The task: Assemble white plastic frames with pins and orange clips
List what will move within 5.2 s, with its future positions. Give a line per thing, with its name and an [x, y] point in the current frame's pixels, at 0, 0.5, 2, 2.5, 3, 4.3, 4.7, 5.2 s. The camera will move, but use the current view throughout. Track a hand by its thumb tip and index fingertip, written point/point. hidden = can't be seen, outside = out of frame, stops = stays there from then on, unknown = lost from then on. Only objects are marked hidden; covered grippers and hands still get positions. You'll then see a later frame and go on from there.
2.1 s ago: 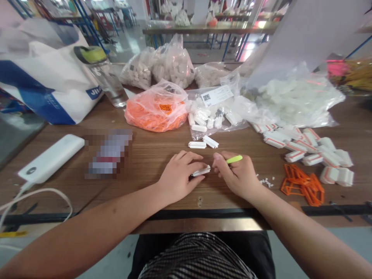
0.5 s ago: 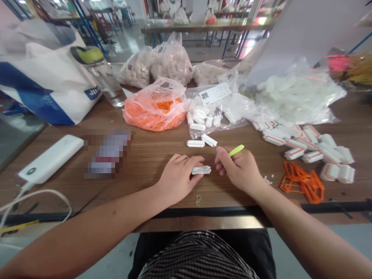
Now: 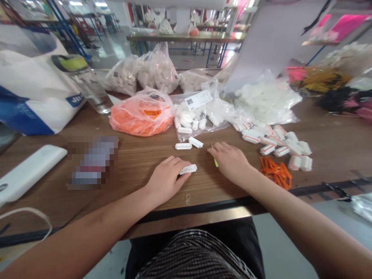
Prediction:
white plastic frame: [188, 169] [186, 157] [196, 170] stops
left hand: [190, 172]/[192, 168] [188, 160]/[188, 151] [200, 174]/[198, 163] [200, 173]/[198, 162] [199, 173]/[198, 161] [199, 173]/[196, 162] [199, 172]/[196, 161] [200, 174]/[199, 162]
right hand: [219, 156]/[210, 155] [282, 161]/[283, 162] [203, 173]/[202, 176] [204, 172]/[202, 178] [204, 166]/[204, 168] [202, 166]/[202, 168] [204, 167]/[200, 168] [200, 168]/[198, 167]

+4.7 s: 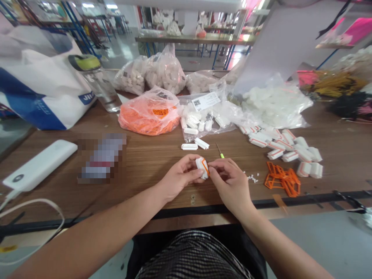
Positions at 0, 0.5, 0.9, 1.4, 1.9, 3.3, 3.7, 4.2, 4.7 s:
white plastic frame: [202, 167] [203, 167] [200, 168] [199, 168] [201, 171] [202, 169] [201, 168] [204, 179] [203, 181]
orange plastic clip: [205, 167] [205, 167] [202, 169] [200, 168] [201, 171] [202, 169] [201, 168] [202, 178] [201, 180]
left hand: [206, 173]/[202, 162] [206, 174]/[206, 162] [204, 165]/[204, 162] [203, 161]/[203, 162] [204, 163]/[205, 162] [205, 175]/[208, 157] [206, 178]/[208, 157] [203, 184]/[212, 159] [205, 186]/[214, 163]
right hand: [210, 168]/[206, 168] [207, 169]/[205, 167] [204, 174]/[201, 167] [205, 179]/[204, 179] [209, 183]/[205, 183] [208, 178]/[208, 181] [207, 175]/[204, 176] [207, 175]/[203, 180] [205, 174]/[206, 178]

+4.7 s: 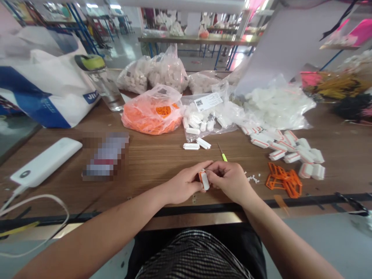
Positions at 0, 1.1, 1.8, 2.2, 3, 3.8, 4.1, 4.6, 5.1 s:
white plastic frame: [205, 181] [207, 168] [206, 166] [205, 168] hidden hidden hidden hidden hidden
orange plastic clip: [202, 179] [205, 166] [206, 164] [206, 166] hidden hidden hidden hidden hidden
white plastic frame: hidden hidden hidden hidden hidden [221, 126] [215, 164] [208, 170] [200, 172]
left hand: [206, 185]/[215, 163] [201, 167]/[206, 158] [200, 164]/[203, 158] [203, 170]/[203, 162] [208, 175]/[209, 172] [206, 172]/[207, 169] [208, 175]/[207, 157] [206, 176]/[210, 169] [197, 175]/[203, 170]
right hand: [207, 173]/[208, 177] [209, 171]/[205, 165] [209, 170]/[204, 162] [204, 171]/[199, 164] [234, 128]/[232, 128] [221, 122]/[220, 123] [221, 165]/[217, 156] [212, 164]/[209, 167] [212, 165]/[208, 169]

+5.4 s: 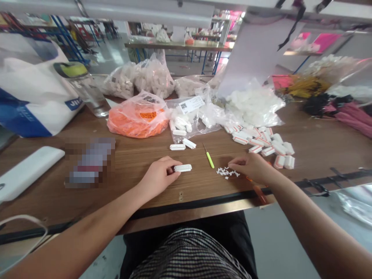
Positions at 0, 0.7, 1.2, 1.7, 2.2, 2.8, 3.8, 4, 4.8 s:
left hand: [178, 172]/[183, 168] [181, 177]/[186, 170] [183, 179]/[181, 175] [180, 179]/[182, 175] [182, 177]/[181, 174] stops
right hand: [230, 164]/[230, 167] [223, 164]/[224, 167] [184, 171]/[185, 175] [183, 176]/[185, 180] [228, 167]/[227, 171] [229, 165]/[229, 169] [230, 166]/[234, 176] [228, 167]/[232, 177] [227, 163]/[228, 170]

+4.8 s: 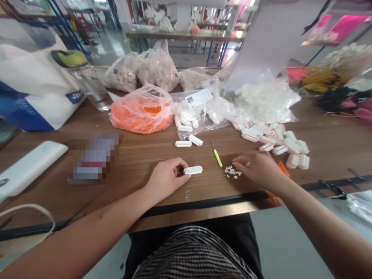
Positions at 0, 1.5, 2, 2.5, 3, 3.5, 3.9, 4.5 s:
right hand: [236, 162]/[236, 169] [237, 165]/[238, 172] [203, 168]/[204, 173] [190, 169]/[192, 174] [193, 170]/[190, 171] [190, 174]/[191, 178] [252, 164]/[251, 167] [251, 167]/[251, 171]

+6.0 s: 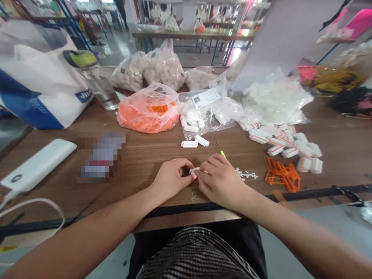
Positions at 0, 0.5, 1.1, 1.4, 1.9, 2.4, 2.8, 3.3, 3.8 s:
right hand: [202, 175]/[200, 178] [247, 169]/[246, 174] [219, 166]/[221, 170] [198, 168]/[199, 172] [197, 168]/[198, 172] [202, 173]/[199, 176] [241, 166]/[239, 169] [240, 167]/[238, 172] [208, 168]/[208, 173]

